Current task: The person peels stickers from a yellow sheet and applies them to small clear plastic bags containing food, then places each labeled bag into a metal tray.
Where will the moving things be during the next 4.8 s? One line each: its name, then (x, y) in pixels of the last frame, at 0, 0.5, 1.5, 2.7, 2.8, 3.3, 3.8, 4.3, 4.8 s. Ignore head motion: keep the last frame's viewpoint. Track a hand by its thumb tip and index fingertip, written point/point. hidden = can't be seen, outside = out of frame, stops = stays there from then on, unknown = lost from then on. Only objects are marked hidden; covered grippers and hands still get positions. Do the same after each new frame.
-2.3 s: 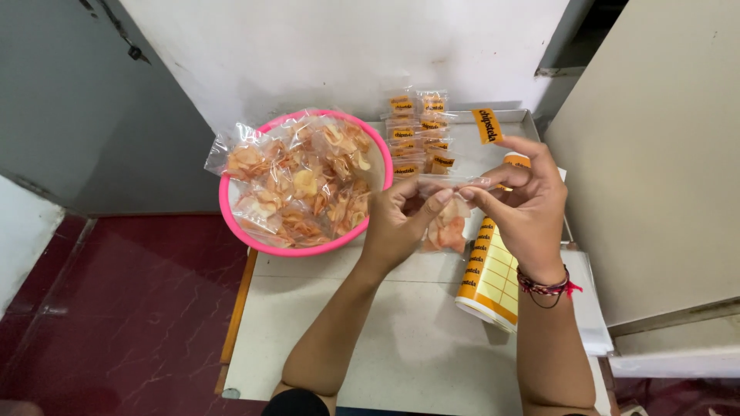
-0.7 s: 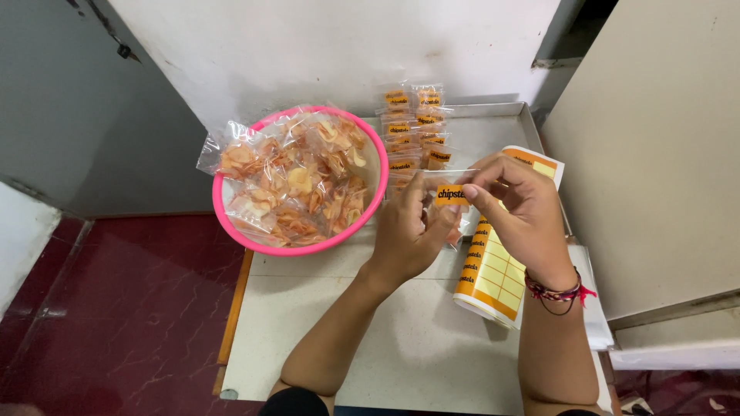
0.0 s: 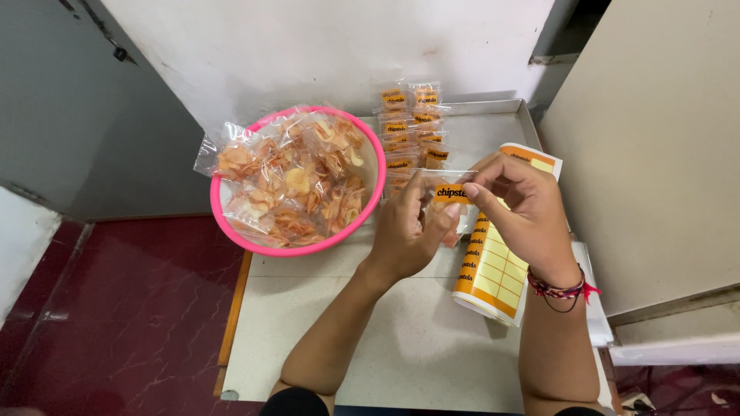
left hand: (458, 207)/(449, 192) (451, 194)/(450, 188) (440, 191)/(442, 185) (438, 195)/(428, 196) (440, 195)/(430, 197) (440, 197)/(431, 203) (445, 195)/(433, 201) (443, 199)/(429, 201) (446, 199)/(450, 193)
right hand: (466, 185)/(470, 196) (465, 185)/(470, 195) (450, 191)/(467, 192) (451, 191)/(463, 187) (452, 192)/(462, 189) (455, 193)/(463, 189) (454, 193)/(463, 188) (464, 187)/(475, 177) (457, 193)/(459, 188)

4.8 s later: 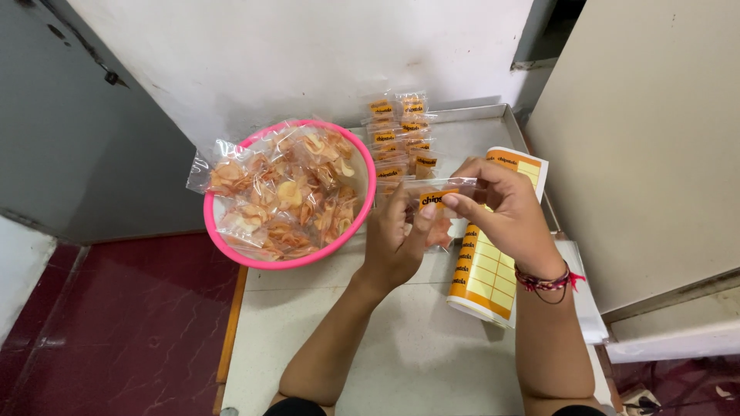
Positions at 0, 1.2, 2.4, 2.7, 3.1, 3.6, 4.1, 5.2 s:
small clear bag of chips: (438, 216) (446, 227) (437, 224) (434, 229) (443, 229) (445, 240) (450, 234) (451, 235)
orange chipstela sticker: (437, 200) (444, 209) (436, 209) (437, 215) (440, 215) (445, 223) (446, 217) hidden
left hand: (431, 204)/(436, 198) (436, 207)/(430, 206) (423, 196)/(427, 204) (437, 208)/(426, 212) (438, 203)/(427, 206) (444, 216)/(439, 218) (435, 215)/(437, 213) (448, 228)/(444, 208)
right hand: (443, 198)/(445, 192) (447, 202)/(456, 212) (449, 195)/(459, 211) (440, 201)/(443, 212) (439, 195)/(438, 208) (450, 218)/(462, 227) (456, 208)/(463, 218) (450, 212)/(445, 216)

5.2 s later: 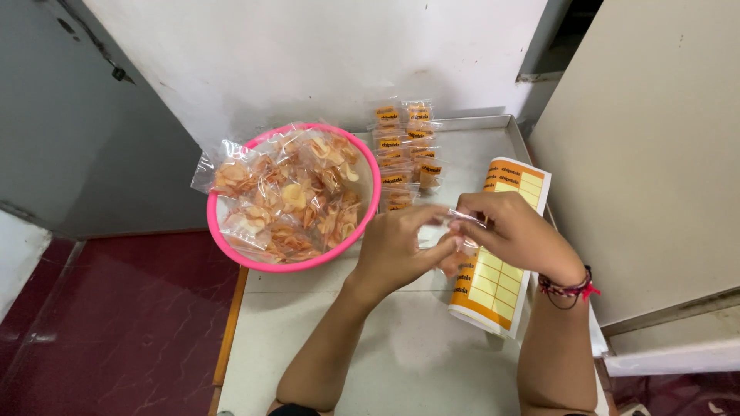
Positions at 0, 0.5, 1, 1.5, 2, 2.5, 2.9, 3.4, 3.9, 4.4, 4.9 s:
small clear bag of chips: (458, 245) (516, 170) (469, 191) (451, 227) (442, 218) (441, 218) (450, 219) (455, 226) (448, 221) (454, 224) (451, 231)
orange chipstela sticker: hidden hidden (491, 186) (458, 225) (441, 210) (440, 204) (446, 205) (448, 210) (450, 207) (451, 211) hidden
left hand: (455, 238)/(451, 218) (393, 193)/(374, 173) (424, 209)/(429, 200) (454, 227)/(452, 199) (437, 213)/(426, 208) (439, 213)/(430, 199) (442, 215)/(440, 203) (440, 221)/(443, 203) (439, 207)/(437, 204) (442, 208)/(440, 210) (449, 215)/(444, 215)
right hand: (457, 222)/(452, 226) (529, 153)/(530, 168) (492, 170)/(502, 184) (447, 211)/(451, 224) (447, 220)/(452, 215) (450, 207)/(457, 205) (457, 204)/(464, 205) (463, 208)/(468, 210) (454, 212)/(451, 195) (455, 208)/(456, 206) (454, 213)/(453, 214)

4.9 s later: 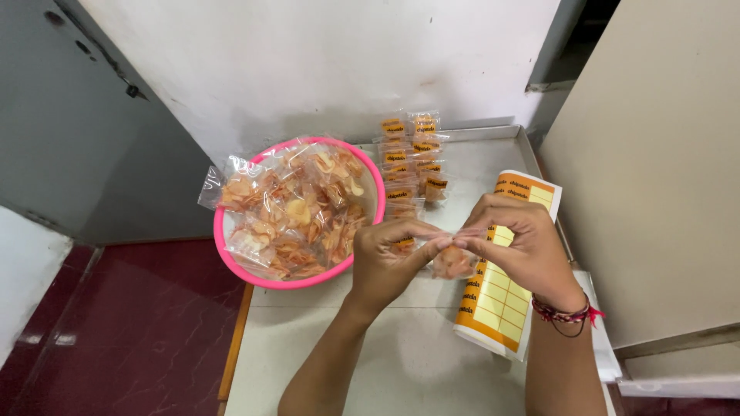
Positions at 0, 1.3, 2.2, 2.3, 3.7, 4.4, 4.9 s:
left hand: (450, 241)/(445, 240) (442, 240)/(445, 242) (448, 247)/(451, 238) (460, 255)/(457, 236) (448, 247)/(439, 228) (444, 251)/(443, 234) (439, 252)/(444, 234)

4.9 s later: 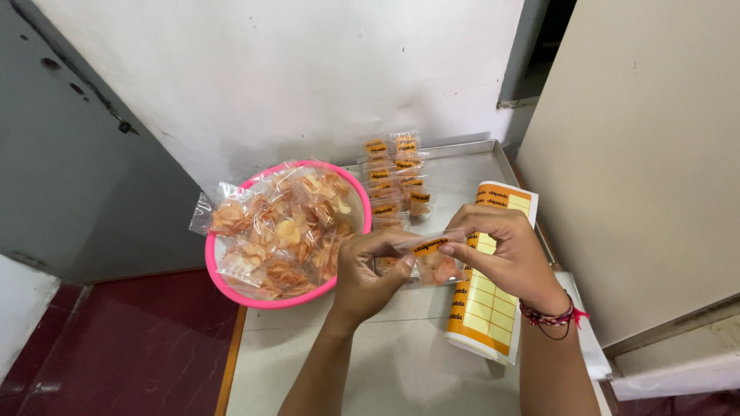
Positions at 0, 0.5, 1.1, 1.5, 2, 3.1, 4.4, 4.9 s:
small clear bag of chips: (436, 260) (427, 261) (422, 261) (424, 263) (413, 265) (410, 271) (405, 277) (394, 259)
orange chipstela sticker: (430, 246) (419, 245) (413, 245) (417, 242) (410, 247) (409, 258) (403, 262) (393, 249)
left hand: (420, 257)/(423, 240) (424, 248)/(419, 243) (423, 253)/(422, 245) (415, 241)/(423, 231) (425, 248)/(424, 246) (423, 240)/(422, 247) (418, 250)/(420, 257) (400, 235)/(407, 248)
right hand: (439, 245)/(440, 249) (430, 244)/(429, 248) (435, 243)/(435, 249) (439, 242)/(434, 243) (438, 242)/(431, 227) (445, 240)/(450, 247) (437, 252)/(450, 266) (435, 230)/(437, 248)

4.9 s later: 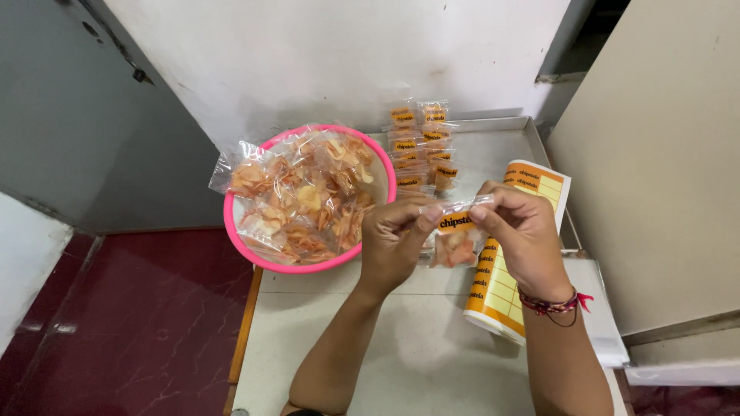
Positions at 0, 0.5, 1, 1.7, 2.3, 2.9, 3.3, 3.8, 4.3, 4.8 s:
small clear bag of chips: (456, 233) (456, 239) (449, 231) (486, 190) (451, 194) (441, 187) (443, 185) (439, 192) stops
orange chipstela sticker: (457, 222) (457, 225) (451, 218) (487, 178) (456, 186) (442, 178) stops
yellow sticker sheet: (501, 266) (501, 266) (501, 266) (501, 266) (501, 266) (501, 266) (501, 266) (501, 266) (518, 257) (516, 252)
left hand: (439, 209)/(445, 222) (434, 211)/(440, 222) (438, 201)/(445, 205) (419, 207)/(414, 182) (406, 241)/(406, 200) (415, 254)/(413, 211) (415, 254)/(414, 211) (421, 261)/(417, 214) (431, 271)/(422, 218) (438, 266)/(431, 213)
right hand: (473, 206)/(472, 225) (481, 195)/(470, 220) (456, 223)/(462, 218) (493, 187)/(499, 177) (462, 191)/(471, 191) (455, 185)/(467, 180) (448, 198)/(471, 179) (496, 183)/(521, 151) (536, 202)/(567, 203) (539, 205)/(560, 188)

